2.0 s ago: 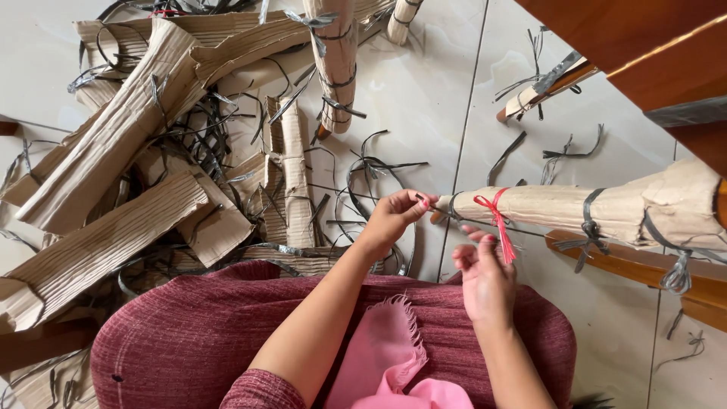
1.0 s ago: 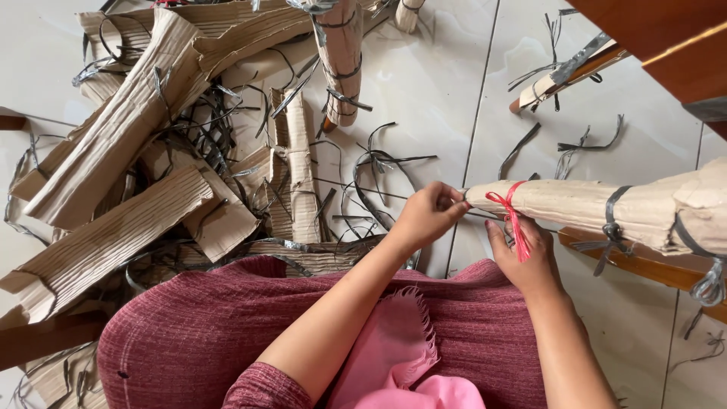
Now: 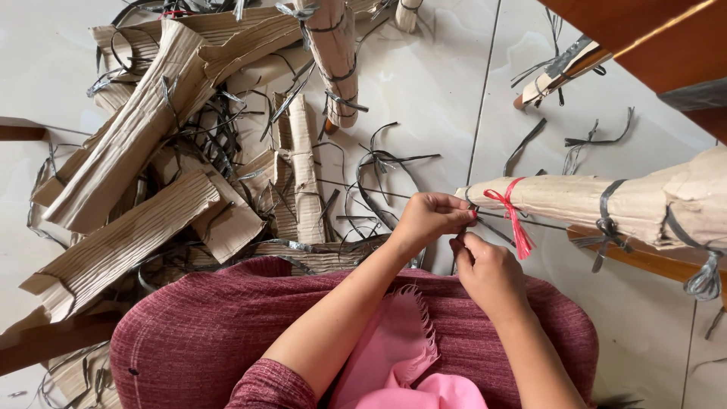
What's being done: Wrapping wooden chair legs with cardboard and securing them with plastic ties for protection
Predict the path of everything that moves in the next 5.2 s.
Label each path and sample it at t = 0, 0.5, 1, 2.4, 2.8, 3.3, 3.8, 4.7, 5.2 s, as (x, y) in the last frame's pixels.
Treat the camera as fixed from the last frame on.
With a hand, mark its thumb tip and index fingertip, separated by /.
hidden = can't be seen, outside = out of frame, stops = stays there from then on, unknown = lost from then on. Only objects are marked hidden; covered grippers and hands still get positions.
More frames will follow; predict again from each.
left hand: (475, 217)/(471, 210) (474, 219)/(472, 210) (467, 211)/(470, 207) (461, 213)/(465, 206) (466, 215)/(469, 210) (445, 204)/(450, 201) (393, 295)/(393, 278) (417, 328)/(395, 307) (409, 316)/(396, 296)
right hand: (461, 247)/(460, 251) (485, 214)/(498, 218) (467, 216)/(471, 214) (475, 214)/(482, 216) (472, 217)/(474, 217) (491, 216)/(506, 203) (482, 260)/(520, 231) (387, 228)/(383, 224) (360, 223)/(360, 207)

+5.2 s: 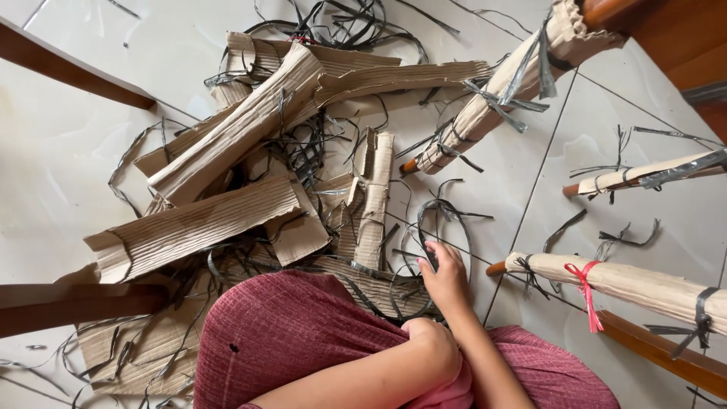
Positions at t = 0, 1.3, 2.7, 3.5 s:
short gray plastic strip: hidden (412, 253) (402, 258) (532, 317)
right hand: (423, 259)/(426, 245) (400, 270)/(410, 271) (377, 277)/(388, 271) (542, 320)/(528, 320)

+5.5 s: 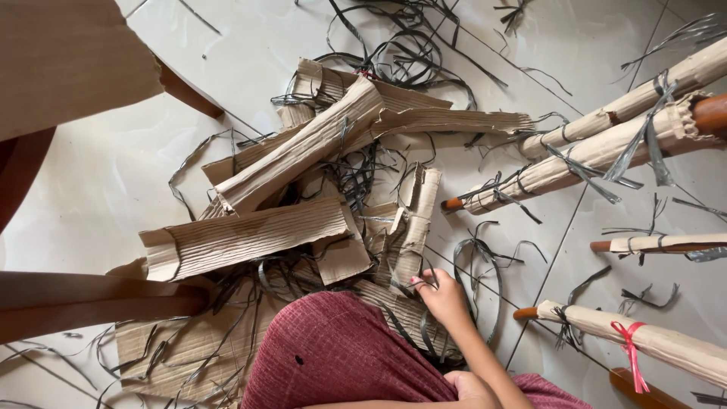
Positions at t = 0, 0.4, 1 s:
short gray plastic strip: (429, 274) (456, 307) (575, 375)
right hand: (415, 281)/(424, 275) (454, 311)/(454, 303) (568, 380)/(551, 373)

